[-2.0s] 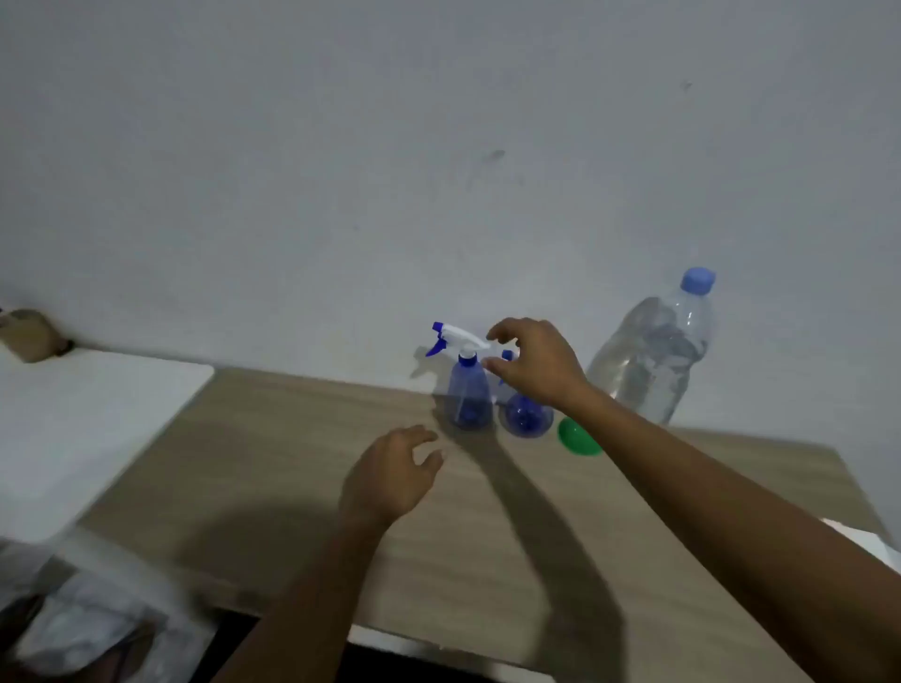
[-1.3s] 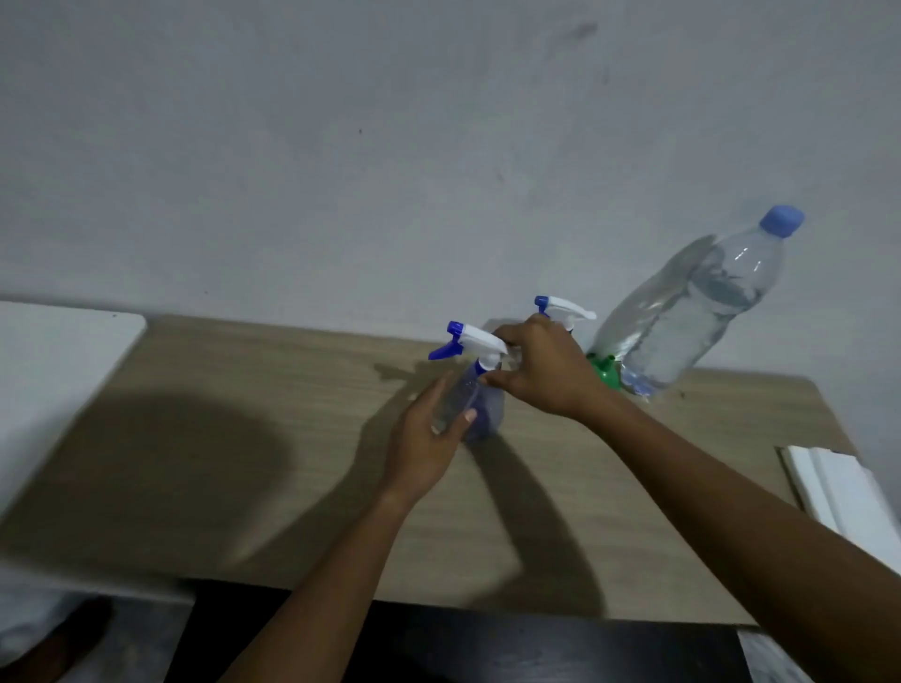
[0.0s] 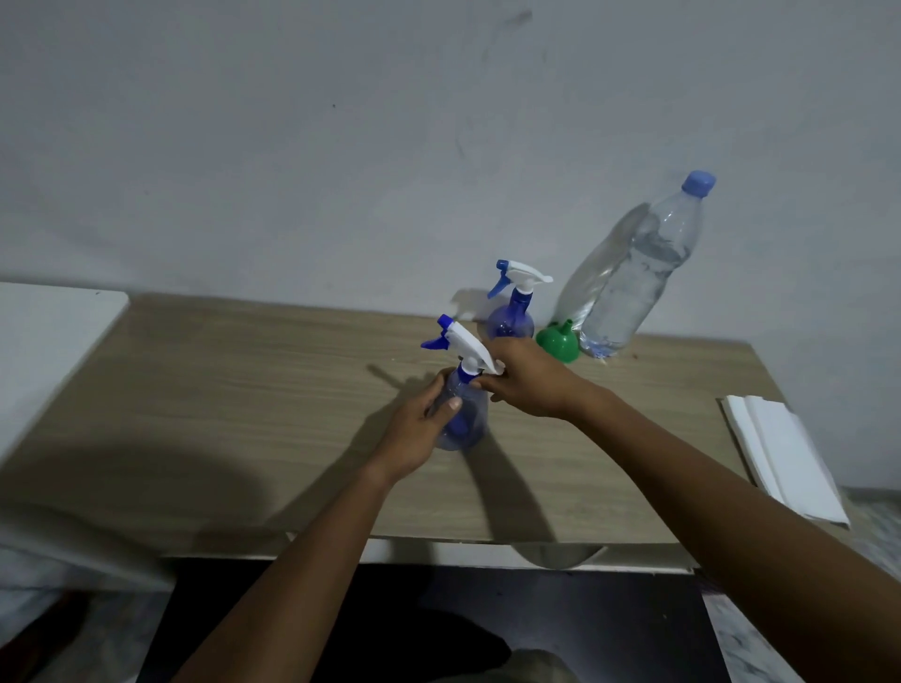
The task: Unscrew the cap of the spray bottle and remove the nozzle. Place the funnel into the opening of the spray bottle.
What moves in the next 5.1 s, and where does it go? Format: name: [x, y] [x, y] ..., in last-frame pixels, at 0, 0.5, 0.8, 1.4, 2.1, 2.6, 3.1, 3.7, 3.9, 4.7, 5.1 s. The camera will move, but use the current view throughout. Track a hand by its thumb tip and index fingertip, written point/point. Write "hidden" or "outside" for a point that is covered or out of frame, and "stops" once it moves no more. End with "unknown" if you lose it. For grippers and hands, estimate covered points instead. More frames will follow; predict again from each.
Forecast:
translucent blue conical spray bottle: [462, 415] [479, 421] [492, 423] [502, 428] [506, 419] [509, 414] [514, 414] [519, 427] [516, 431] [504, 440] [508, 443]
white and blue spray nozzle with tube: [466, 346] [467, 356] [467, 356] [471, 355] [503, 290] [479, 374] stops
green plastic funnel: [559, 341] [559, 341] [559, 341] [559, 341] [559, 341] [559, 341] [561, 333] [552, 326] [530, 332] [466, 355] [472, 366]
left hand: [461, 399]/[458, 367] [466, 393]/[469, 371] [469, 395]/[476, 379] [472, 395]/[471, 371] [489, 410]/[477, 378] [480, 416]/[478, 391] [474, 415]/[480, 389] [477, 412]/[470, 383] [481, 412]/[456, 381] [466, 418]/[460, 387] [466, 416]/[463, 394]
right hand: [472, 381]/[478, 376] [480, 387]/[477, 368] [467, 386]/[481, 370] [474, 390]/[474, 378] [504, 317]/[509, 299] [480, 397]/[486, 389] [564, 329]/[576, 319] [557, 351]/[570, 359] [520, 366]/[545, 354] [469, 394]/[479, 351] [479, 407]/[480, 368]

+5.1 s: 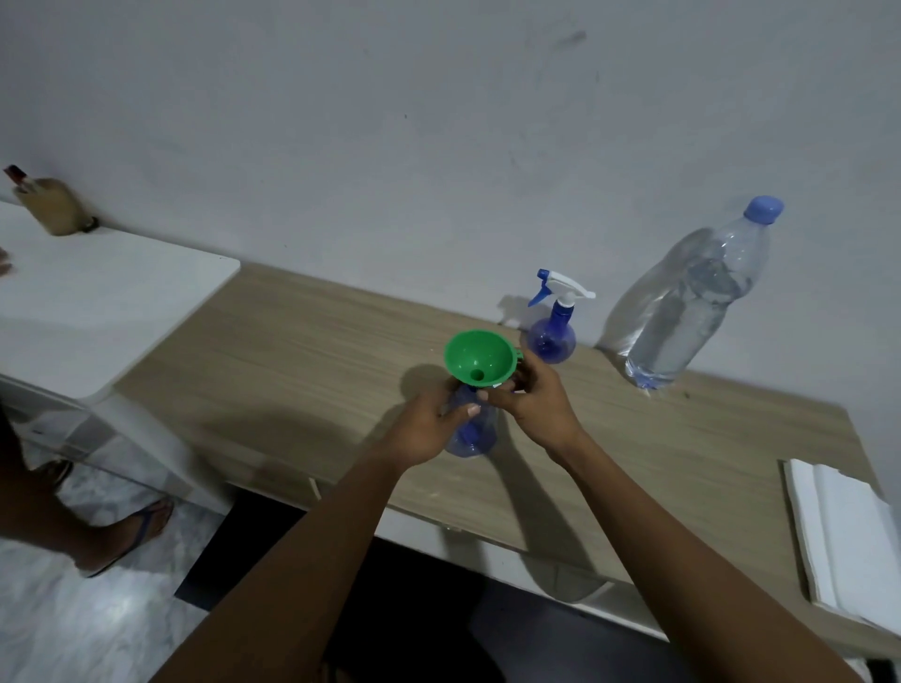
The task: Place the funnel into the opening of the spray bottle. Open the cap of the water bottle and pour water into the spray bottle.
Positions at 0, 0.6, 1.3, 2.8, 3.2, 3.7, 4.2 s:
translucent blue conical spray bottle: [472, 423] [476, 423] hidden [522, 445] stops
large clear water bottle: [698, 299] [698, 299] [689, 309] [613, 405] stops
light blue bottle cap: [763, 210] [763, 210] [757, 210] [675, 300] [681, 296] [682, 294] [685, 288]
left hand: [470, 407]/[474, 387] [485, 438]/[449, 411] [717, 296]/[701, 274] [669, 375]/[642, 308] [659, 377]/[652, 311] [666, 377]/[651, 307] [663, 373]/[634, 305]
right hand: [484, 401]/[494, 366] [568, 393]/[578, 369] [736, 214]/[750, 211] [664, 310]/[652, 299] [655, 311]/[665, 300] [657, 304]/[670, 299] [660, 303]/[676, 301]

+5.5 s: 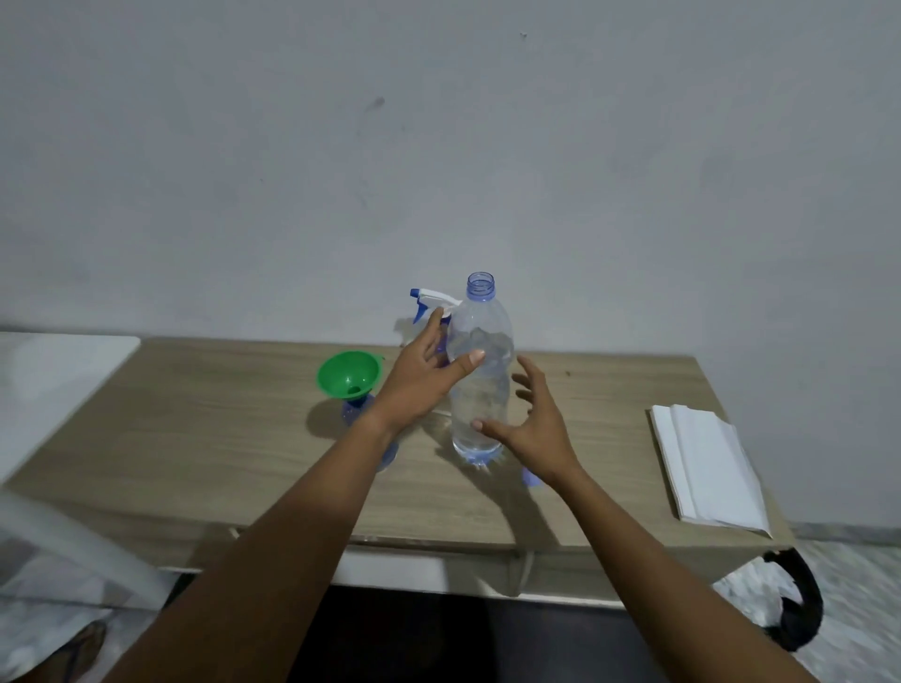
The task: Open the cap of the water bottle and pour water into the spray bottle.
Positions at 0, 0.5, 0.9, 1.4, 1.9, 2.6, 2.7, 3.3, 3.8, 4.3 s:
translucent blue conical spray bottle: [366, 428] [366, 428] [318, 434] [307, 432] [315, 439] stops
large clear water bottle: [480, 375] [464, 390] [435, 406] [444, 417] [471, 426] [485, 430] [486, 430] [493, 435] [498, 438] [489, 445]
left hand: [480, 355]/[451, 308] [364, 460]/[348, 457] [362, 432]/[339, 400] [357, 435]/[354, 406] [355, 435]/[351, 398] [361, 434]/[353, 395] [361, 434]/[353, 395] [359, 432]/[350, 393] stops
right hand: [473, 425]/[515, 360] [435, 396]/[478, 343] [400, 410]/[451, 356] [407, 421]/[415, 357] [427, 430]/[411, 376] [432, 426]/[407, 380] [430, 428]/[407, 382] [433, 432]/[412, 391] [437, 435]/[417, 393] [430, 441]/[409, 399]

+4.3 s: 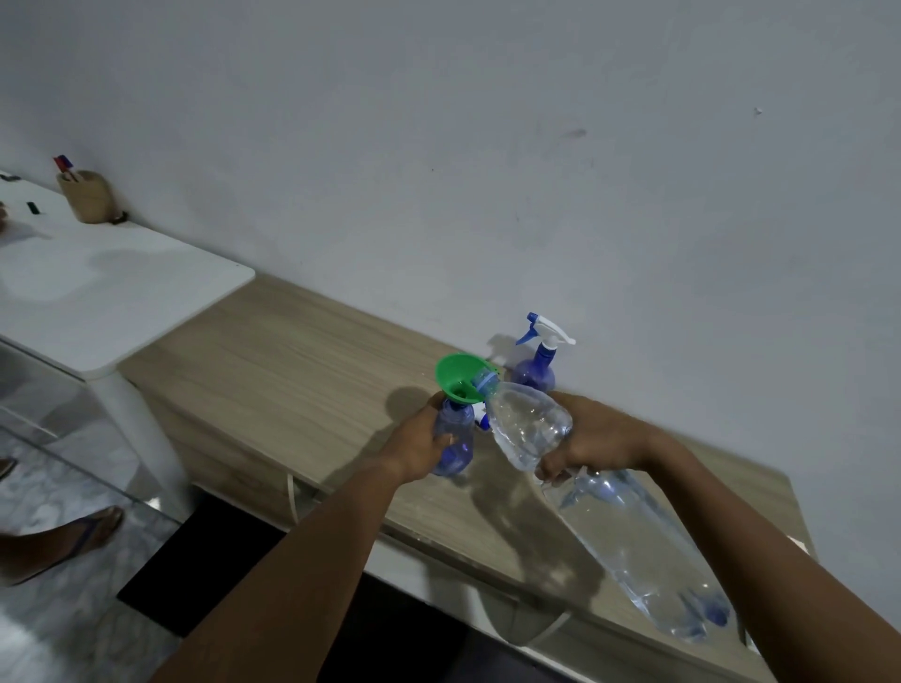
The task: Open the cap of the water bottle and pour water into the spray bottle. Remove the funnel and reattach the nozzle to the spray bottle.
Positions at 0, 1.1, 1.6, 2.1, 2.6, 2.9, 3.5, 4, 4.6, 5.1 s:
translucent blue conical spray bottle: [453, 439] [453, 438] [453, 448] [458, 483] [436, 438] [422, 422] [421, 410] [419, 403] [419, 407] [419, 411]
white and blue spray nozzle with tube: [481, 415] [481, 415] [481, 415] [481, 415] [481, 415] [481, 415] [481, 415] [472, 405] [458, 306] [474, 274]
green plastic funnel: [465, 377] [465, 377] [465, 377] [474, 423] [499, 389] [474, 458] [484, 452] stops
large clear water bottle: [594, 500] [569, 425] [593, 398] stops
left hand: [445, 438]/[453, 400] [446, 438]/[451, 401] [451, 453]/[457, 418] [453, 490]/[465, 450] [442, 450]/[432, 404] [427, 428]/[417, 391] [423, 421]/[423, 380] [417, 418]/[424, 377] [420, 415]/[423, 380] [418, 418]/[420, 383]
right hand: [541, 475]/[523, 425] [545, 424]/[588, 379] [565, 418]/[633, 405] [466, 468]/[479, 417] [485, 419]/[499, 389] [468, 474]/[488, 460] [488, 420]/[497, 412] [468, 425]/[480, 415] [457, 337]/[459, 318] [464, 307]/[465, 293]

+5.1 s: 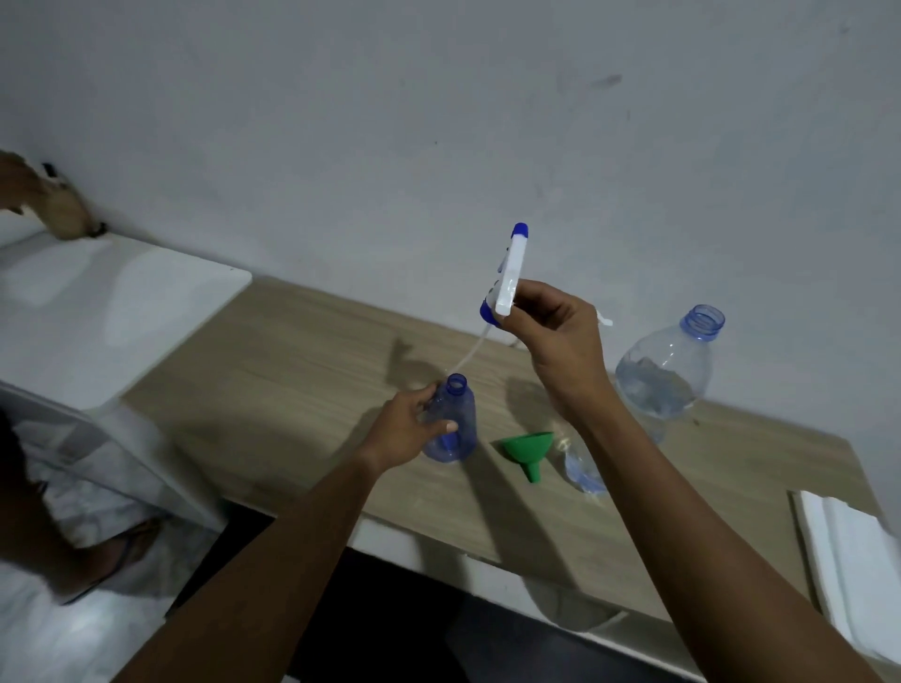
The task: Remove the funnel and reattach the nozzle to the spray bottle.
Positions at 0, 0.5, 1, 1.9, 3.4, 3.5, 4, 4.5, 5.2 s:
white and blue spray nozzle with tube: [508, 275] [466, 337] [455, 361] [465, 362] stops
right hand: [499, 314]/[497, 296] [463, 365]/[460, 354] [459, 390]/[455, 374] [441, 397]/[462, 384] [458, 395]/[451, 379] [451, 398]/[457, 382] [465, 399]/[459, 373] [451, 401]/[469, 386] [461, 397]/[455, 383]

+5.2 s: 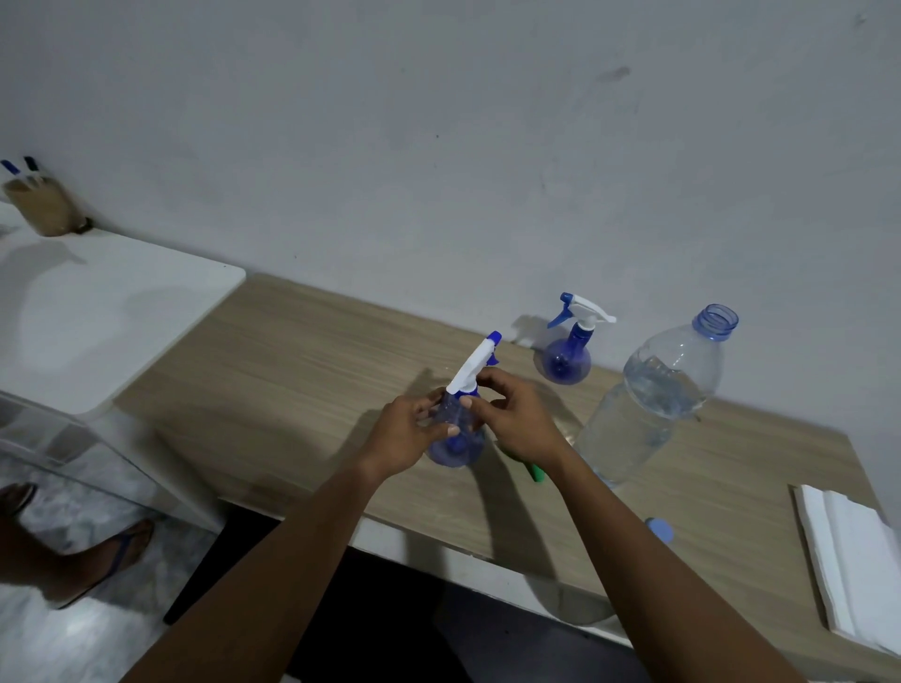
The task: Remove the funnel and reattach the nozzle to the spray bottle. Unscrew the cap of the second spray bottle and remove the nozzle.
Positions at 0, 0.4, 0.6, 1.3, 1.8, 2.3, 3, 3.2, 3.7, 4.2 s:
translucent blue conical spray bottle: [456, 432] [458, 439] [458, 442] [450, 524] [443, 530] [439, 523] [441, 520] [445, 488] [511, 343] [512, 328]
white and blue spray nozzle with tube: [473, 365] [475, 366] [475, 372] [479, 416] [471, 425] [471, 421] [473, 417] [477, 387] [518, 276] [520, 281]
left hand: [455, 432]/[449, 398] [453, 432]/[452, 397] [455, 439]/[454, 406] [455, 481]/[460, 481] [448, 484]/[453, 490] [448, 476]/[451, 483] [450, 474]/[451, 483] [457, 450]/[457, 448] [519, 352]/[514, 330] [526, 337]/[511, 314]
right hand: [466, 398]/[460, 383] [457, 401]/[456, 386] [455, 412]/[460, 391] [458, 435]/[463, 425] [453, 438]/[454, 442] [454, 436]/[454, 437] [455, 435]/[456, 433] [454, 412]/[474, 410] [540, 322]/[552, 315] [574, 332]/[589, 321]

